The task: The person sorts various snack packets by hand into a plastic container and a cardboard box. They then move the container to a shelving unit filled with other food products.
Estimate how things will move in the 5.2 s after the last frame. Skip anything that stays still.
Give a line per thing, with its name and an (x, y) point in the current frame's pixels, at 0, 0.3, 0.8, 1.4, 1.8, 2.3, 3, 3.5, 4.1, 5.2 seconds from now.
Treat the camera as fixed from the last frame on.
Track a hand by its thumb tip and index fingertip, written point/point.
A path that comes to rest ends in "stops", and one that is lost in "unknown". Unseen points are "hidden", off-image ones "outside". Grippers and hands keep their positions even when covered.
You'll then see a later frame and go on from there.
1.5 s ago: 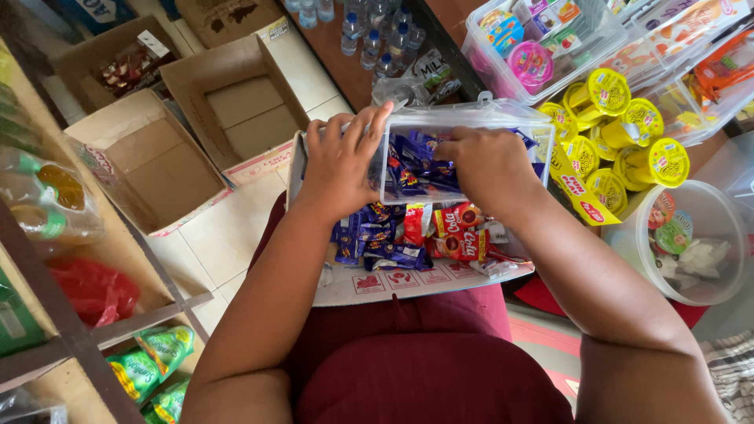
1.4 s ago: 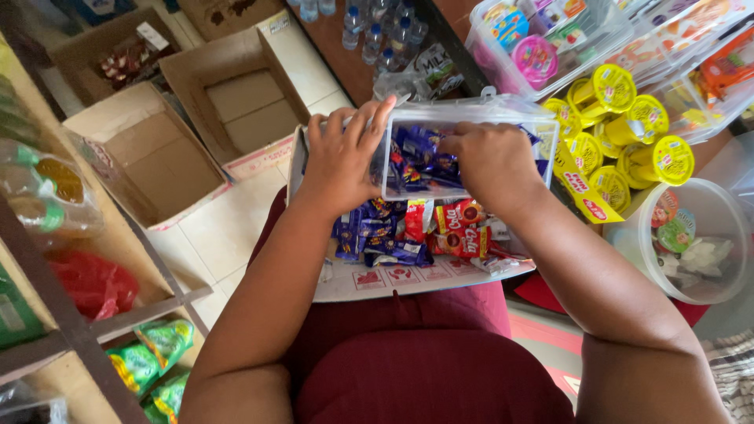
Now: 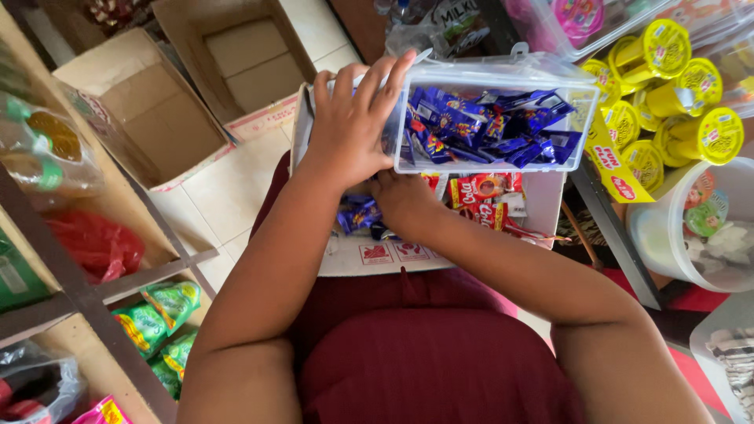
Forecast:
bunch of blue snack packets: (359, 214) (357, 221) (348, 243) (483, 122) (460, 125) (444, 137) (431, 135) hidden hidden hidden
bunch of blue snack packets: (409, 233) (409, 233) (409, 233) (409, 233) (409, 233) (409, 233) (409, 233) (409, 233) (392, 225) (465, 197)
right hand: (386, 204)/(377, 184) (384, 225)/(372, 200) (368, 250)/(342, 232) (510, 154)/(493, 121) (471, 152)/(453, 132) (451, 168)/(423, 133) (429, 141)/(431, 122) (437, 142)/(410, 110) (410, 245)/(404, 220) (485, 223)/(458, 176)

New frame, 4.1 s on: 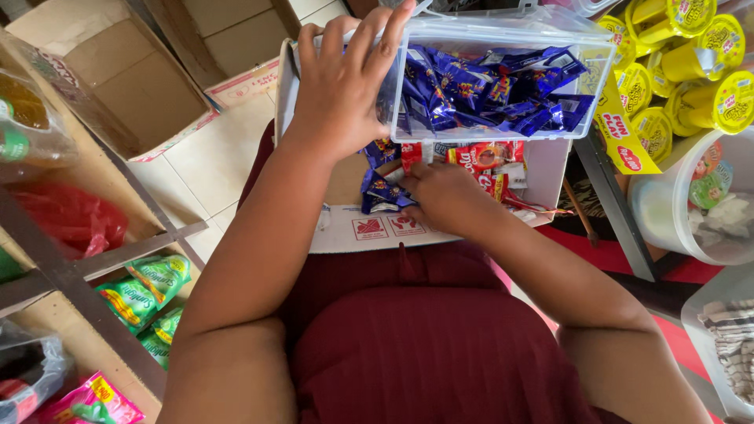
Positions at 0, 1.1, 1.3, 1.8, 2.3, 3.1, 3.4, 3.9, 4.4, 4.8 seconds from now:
bunch of blue snack packets: (386, 192) (469, 163) (486, 69) (454, 72) (449, 71) hidden hidden hidden hidden hidden
bunch of blue snack packets: (381, 153) (381, 153) (381, 153) (381, 153) (381, 153) (371, 157) (370, 162) (543, 159) (527, 78) (607, 49)
left hand: (388, 131)/(405, 6) (386, 121)/outside (384, 126)/outside (391, 132)/(394, 0) (393, 130)/outside (384, 119)/outside (380, 123)/(396, 2) (378, 121)/outside (386, 122)/(399, 1) (387, 123)/outside
right hand: (405, 214)/(400, 187) (489, 192)/(462, 139) (514, 112)/(520, 55) (452, 105)/(454, 56) (467, 96)/(453, 70) (388, 155)/(376, 124) (387, 163)/(374, 147) (508, 156)/(510, 153) (502, 74)/(509, 67) (539, 53)/(566, 43)

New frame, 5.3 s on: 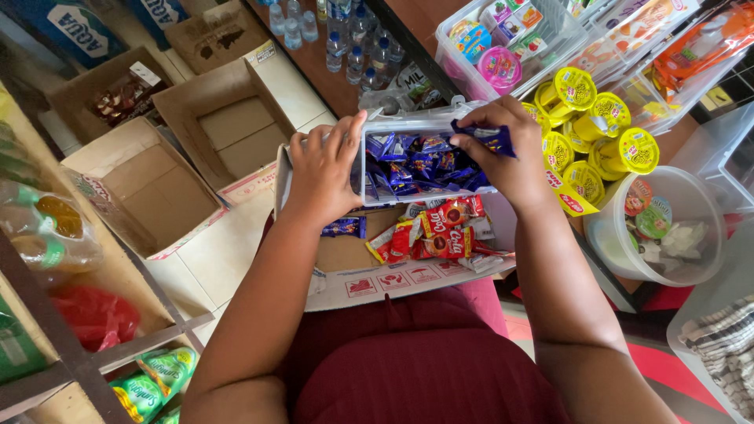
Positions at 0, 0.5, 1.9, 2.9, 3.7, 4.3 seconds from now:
bunch of blue snack packets: (485, 138) (468, 134) hidden hidden hidden hidden
bunch of blue snack packets: (345, 227) (345, 227) (344, 224) (342, 255) (473, 124) (469, 147)
right hand: (454, 142)/(466, 124) (463, 145)/(478, 119) (367, 216)/(359, 203) (361, 263)/(338, 233) (493, 157)/(482, 106) (472, 160)/(469, 141)

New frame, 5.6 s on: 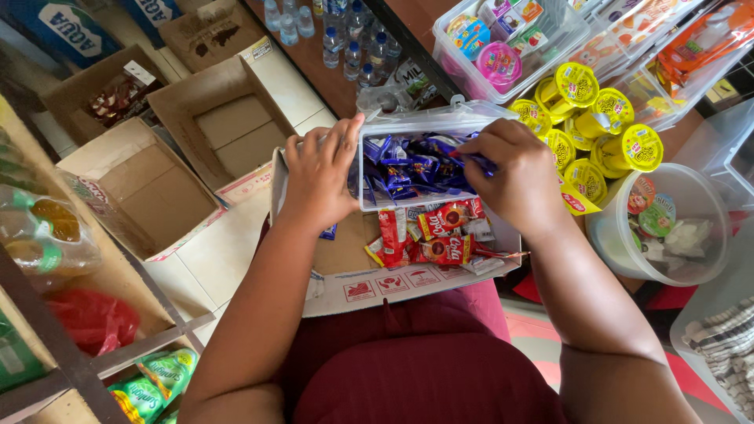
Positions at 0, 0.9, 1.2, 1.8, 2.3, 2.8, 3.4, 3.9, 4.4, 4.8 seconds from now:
bunch of blue snack packets: (462, 155) (420, 152) (405, 155) hidden hidden hidden hidden hidden hidden hidden
blue snack packet: (329, 232) (329, 232) (329, 232) hidden hidden hidden (386, 241) (454, 163) (391, 156) hidden
right hand: (466, 164)/(463, 153) (426, 168)/(422, 146) (416, 160)/(415, 154) (342, 240)/(320, 229) (334, 244)/(323, 235) (351, 243)/(337, 225) (409, 246)/(393, 230) (447, 156)/(441, 144) (403, 160)/(388, 143) (393, 153)/(387, 149)

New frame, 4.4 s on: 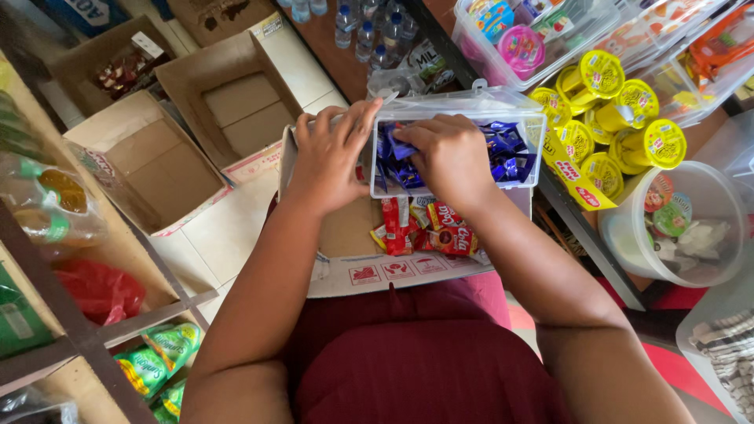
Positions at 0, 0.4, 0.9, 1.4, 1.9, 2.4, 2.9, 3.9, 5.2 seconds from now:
clear rectangular plastic container: (457, 145) (454, 144) (444, 148) (445, 149) (446, 150) (445, 147) (445, 146) (441, 145) (441, 152)
blue and white cardboard shoebox: (404, 213) (403, 213) (400, 218) (402, 220) (399, 221) (399, 218) (398, 217) (398, 216) (399, 196)
left hand: (376, 191)/(377, 100) (374, 190)/(372, 97) (371, 196)/(365, 107) (369, 197)/(364, 110) (365, 196)/(364, 110) (371, 191)/(362, 104) (369, 191)/(361, 104) (367, 185)/(357, 98) (330, 128)/(344, 94)
right hand: (414, 150)/(400, 132) (405, 143)/(398, 139) (502, 133)/(487, 116) (504, 158)/(493, 126) (476, 181)/(467, 175) (455, 196)/(424, 167) (451, 200)/(415, 168) (510, 182)/(528, 108) (493, 182)/(510, 115)

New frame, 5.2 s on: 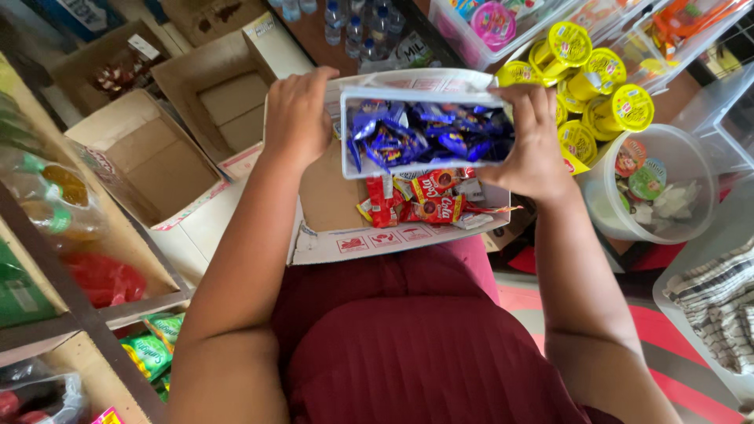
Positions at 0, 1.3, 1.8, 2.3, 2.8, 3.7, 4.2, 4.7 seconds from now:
clear rectangular plastic container: (429, 132) (418, 181) (407, 157) (406, 178) (398, 194) (341, 34) (452, 93) outside
blue and white cardboard shoebox: (388, 174) (375, 188) (375, 188) (375, 188) (375, 188) (179, 136) outside outside
left hand: (320, 109)/(333, 74) (339, 240)/(316, 124) (345, 205)/(319, 113) (347, 228)/(326, 139) (285, 214)/(244, 155) (209, 239)/(144, 200) (161, 177)/(115, 121) (220, 8)/outside
right hand: (479, 162)/(495, 94) (474, 208)/(471, 135) (478, 184)/(476, 81) (468, 156)/(448, 147) (474, 169)/(443, 148) (454, 58)/(415, 45) (541, 117)/(502, 109) (706, 62)/(668, 34)

